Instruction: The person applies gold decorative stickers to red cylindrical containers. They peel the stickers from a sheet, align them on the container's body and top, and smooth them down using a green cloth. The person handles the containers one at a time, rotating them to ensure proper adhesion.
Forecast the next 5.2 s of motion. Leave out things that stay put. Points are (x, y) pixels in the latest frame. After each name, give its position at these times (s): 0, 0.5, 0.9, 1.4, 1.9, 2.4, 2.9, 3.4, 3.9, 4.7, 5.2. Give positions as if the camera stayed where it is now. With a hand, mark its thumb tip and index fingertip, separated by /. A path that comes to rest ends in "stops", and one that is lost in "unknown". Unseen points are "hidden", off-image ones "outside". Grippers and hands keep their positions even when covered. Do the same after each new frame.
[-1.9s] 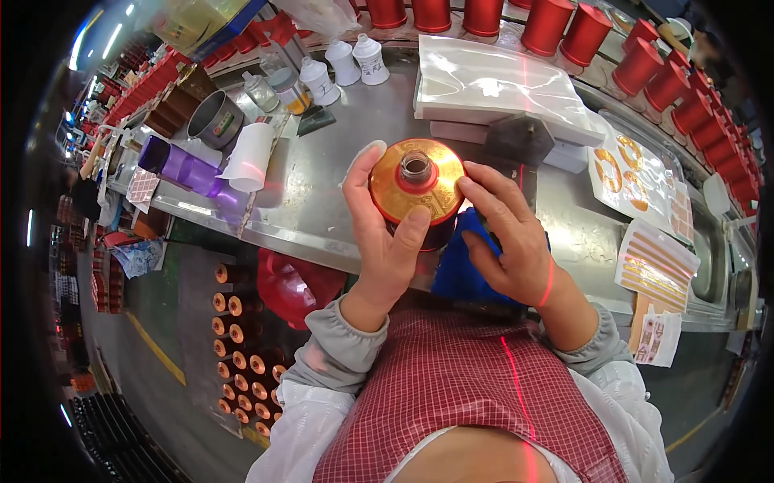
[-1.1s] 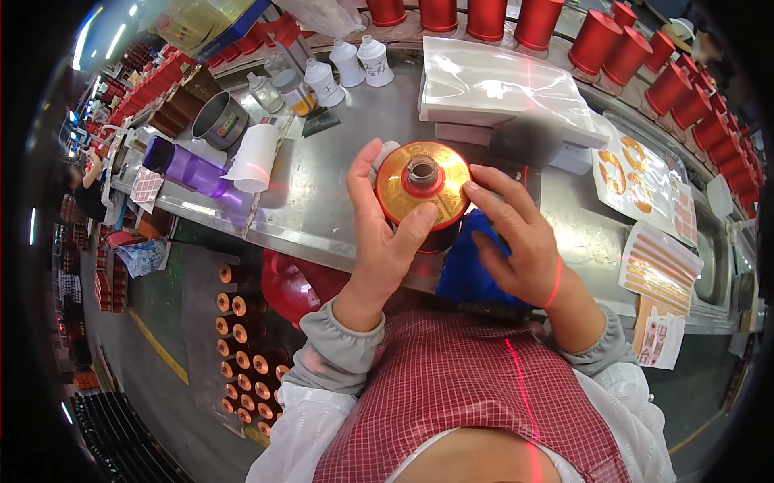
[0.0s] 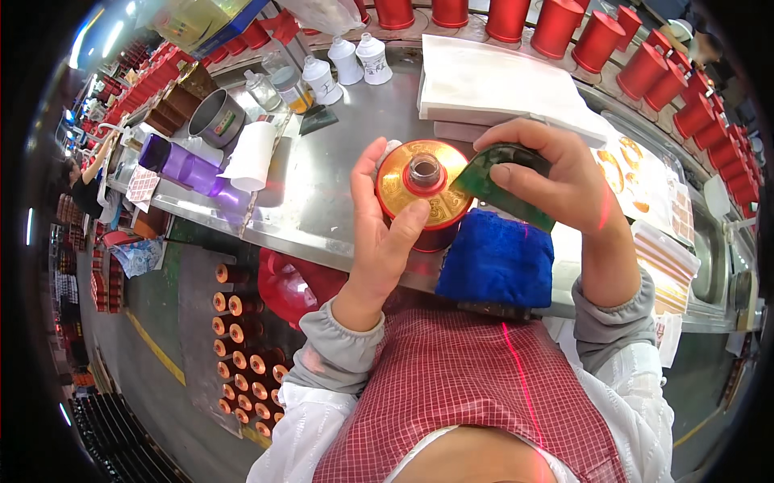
flat green smoothing scraper: (501, 184) (507, 215) (495, 225) hidden hidden hidden (444, 239) (490, 159) (478, 130) (464, 109) (444, 150)
left hand: (422, 199)/(383, 143) (426, 210)/(376, 145) (431, 232)/(392, 182) (435, 228)/(423, 221) (424, 207)/(391, 166) (441, 240)/(426, 223) (456, 223)/(365, 152) (455, 235)/(373, 144) (450, 250)/(374, 144) (429, 241)/(390, 155) (420, 238)/(383, 155)
right hand: (497, 178)/(479, 155) (508, 210)/(501, 187) (499, 221)/(494, 196) (495, 212)/(475, 174) (488, 219)/(462, 183) (486, 220)/(464, 183) (475, 235)/(470, 228) (486, 145)/(496, 123) (462, 131)/(464, 102) (452, 123)/(455, 98) (444, 129)/(449, 101)

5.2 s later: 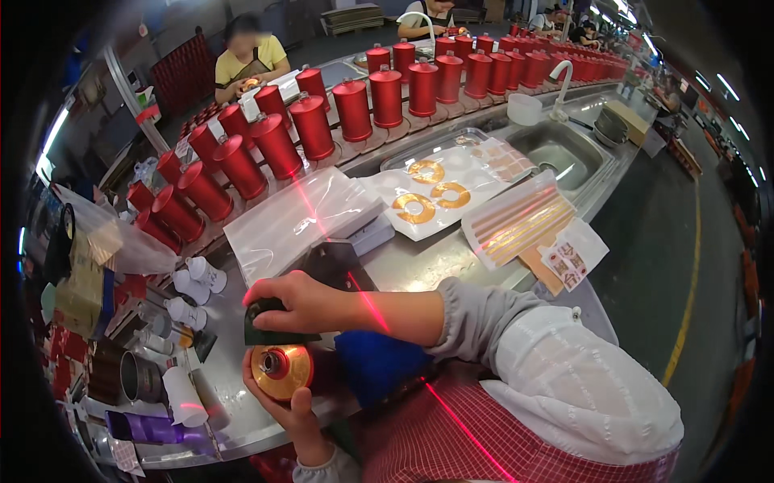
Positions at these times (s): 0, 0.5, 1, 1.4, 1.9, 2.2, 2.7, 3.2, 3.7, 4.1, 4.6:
flat green smoothing scraper: (272, 324) (275, 288) (282, 321) (275, 323) (268, 293) (274, 321) (267, 306) (272, 301) (283, 307) (273, 313) (249, 316)
left hand: (297, 391)/(248, 351) (308, 387)/(258, 342) (308, 390)/(257, 346) (306, 383)/(261, 344) (302, 385)/(265, 341) (299, 387)/(265, 337) (297, 379)/(266, 342) (297, 380)/(266, 338) (308, 370)/(261, 344) (301, 377)/(266, 343) (300, 378)/(268, 339)
right hand: (261, 312)/(251, 290) (270, 302)/(259, 281) (269, 305)/(258, 288) (261, 305)/(256, 290) (259, 304)/(252, 287) (257, 308)/(251, 292) (259, 310)/(251, 294) (260, 301)/(254, 284) (266, 298)/(258, 282) (257, 310)/(248, 290) (247, 327)/(232, 314)

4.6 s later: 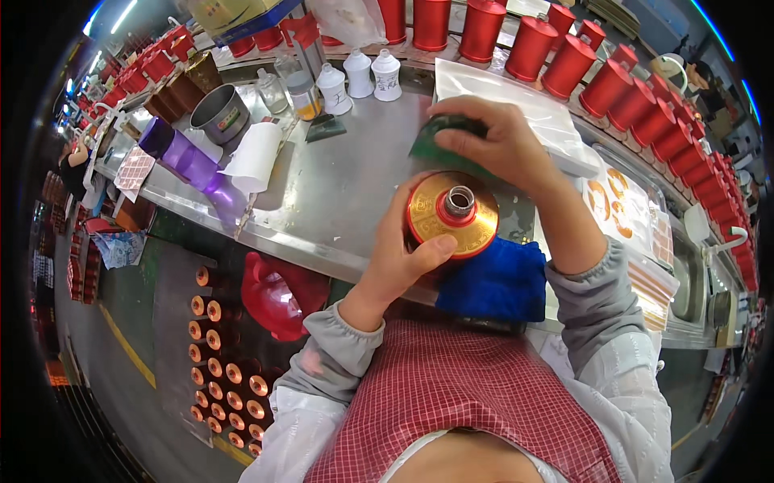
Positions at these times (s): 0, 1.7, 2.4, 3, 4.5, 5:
red cylindrical bottle with gold top: (450, 222) (297, 294) (297, 294) (297, 294) (457, 224) (452, 219)
flat green smoothing scraper: (450, 144) (603, 169) (507, 244) (404, 309) (464, 165) (446, 142)
left hand: (453, 241)/(438, 178) (285, 299)/(284, 269) (335, 337)/(350, 315) (341, 258)/(330, 215) (468, 247)/(432, 182) (466, 246)/(441, 179)
right hand: (440, 150)/(430, 126) (610, 156)/(589, 137) (413, 302)/(405, 293) (404, 322)/(394, 290) (464, 147)/(451, 123) (435, 148)/(421, 125)

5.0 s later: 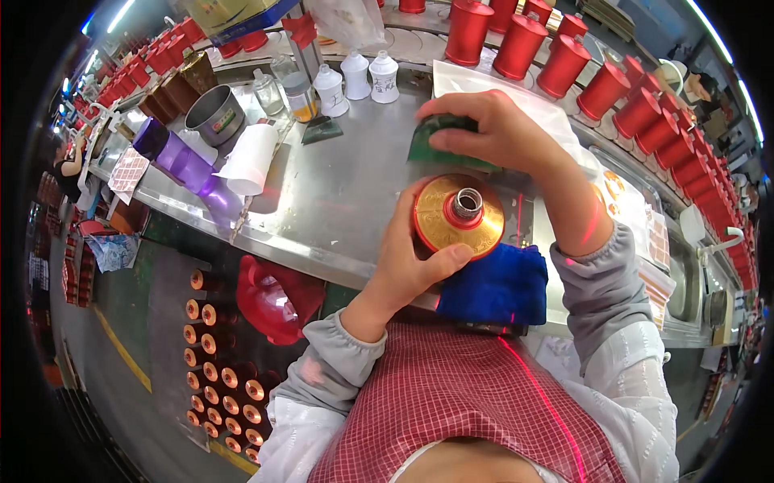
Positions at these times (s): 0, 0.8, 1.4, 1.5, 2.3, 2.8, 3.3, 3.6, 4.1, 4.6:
flat green smoothing scraper: (446, 144) (489, 142) (494, 185) (494, 184) (493, 158) (536, 263) (529, 261) (523, 269) hidden hidden
left hand: (467, 250)/(441, 181) (465, 251)/(443, 181) (469, 271)/(448, 220) (467, 279)/(445, 240) (462, 257)/(433, 180) (457, 274)/(404, 194) (388, 293)/(355, 250) (348, 288)/(337, 267) outside outside
right hand: (435, 150)/(420, 126) (487, 140)/(485, 120) (500, 170)/(493, 152) (500, 171)/(493, 152) (494, 152)/(494, 137) (544, 254)/(538, 241) (534, 257)/(529, 244) (524, 274)/(522, 249) (302, 351)/(300, 333) (312, 301)/(318, 286)

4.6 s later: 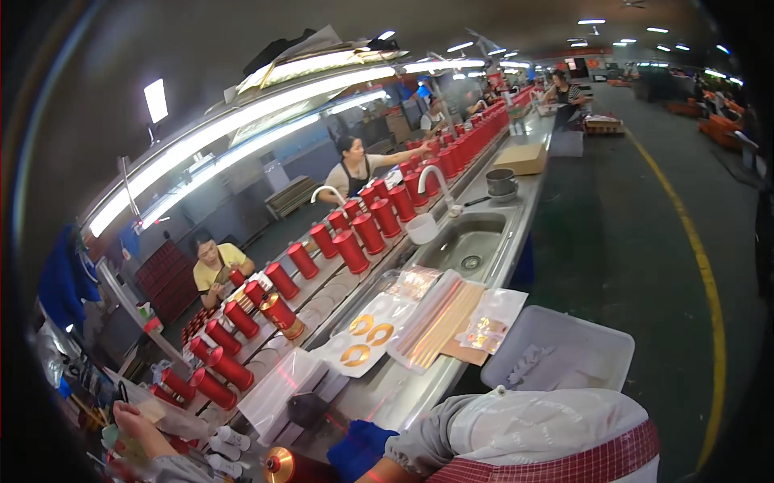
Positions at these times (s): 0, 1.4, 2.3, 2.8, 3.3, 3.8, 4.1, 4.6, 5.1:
flat green smoothing scraper: hidden hidden outside (299, 432) (259, 433) (277, 448) (286, 443) (269, 445) (311, 465)
left hand: (110, 397)/(113, 392) (184, 459)/(179, 457) (174, 480)/(171, 480) (303, 475)/(248, 466) (294, 469)/(270, 463) (302, 474)/(272, 466) (329, 475)/(283, 477) (326, 475)/(282, 460) (325, 464)/(271, 467)
right hand: outside outside outside (291, 428)/(287, 419) (259, 442)/(253, 438) (268, 443)/(263, 438) (277, 443)/(273, 437) (263, 445)/(259, 438) (316, 466)/(298, 461)

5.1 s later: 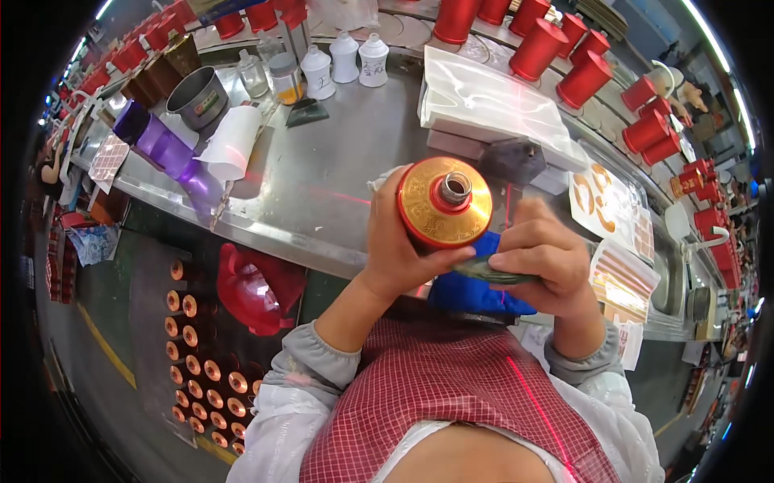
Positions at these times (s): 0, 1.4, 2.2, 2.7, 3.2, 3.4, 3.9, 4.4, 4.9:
red cylindrical bottle with gold top: (441, 209) (426, 205) (487, 230) (491, 213) (483, 210) (482, 207) (492, 200) (532, 220) (532, 220)
flat green smoothing scraper: (493, 270) (469, 150) (534, 246) hidden hidden hidden (635, 363) (626, 366) (636, 341)
clear sticker with gold characters: hidden hidden (620, 342) (620, 342) (620, 342) (620, 342) (620, 342) (622, 343) (639, 345)
left hand: (466, 248)/(406, 166) (450, 242)/(397, 151) (512, 180)/(512, 196) (491, 166)/(493, 176) (462, 157)/(459, 164) (457, 148)/(447, 153) (460, 139)/(451, 146) (484, 141)/(463, 118) (604, 342)/(619, 328)
right hand: (488, 271)/(493, 248) (472, 133)/(466, 107) (536, 233)/(524, 206) (564, 240)/(565, 209) (655, 284)/(654, 280) (649, 316)/(647, 313) (618, 369)/(627, 355) (610, 361)/(617, 357) (635, 356)/(630, 354)

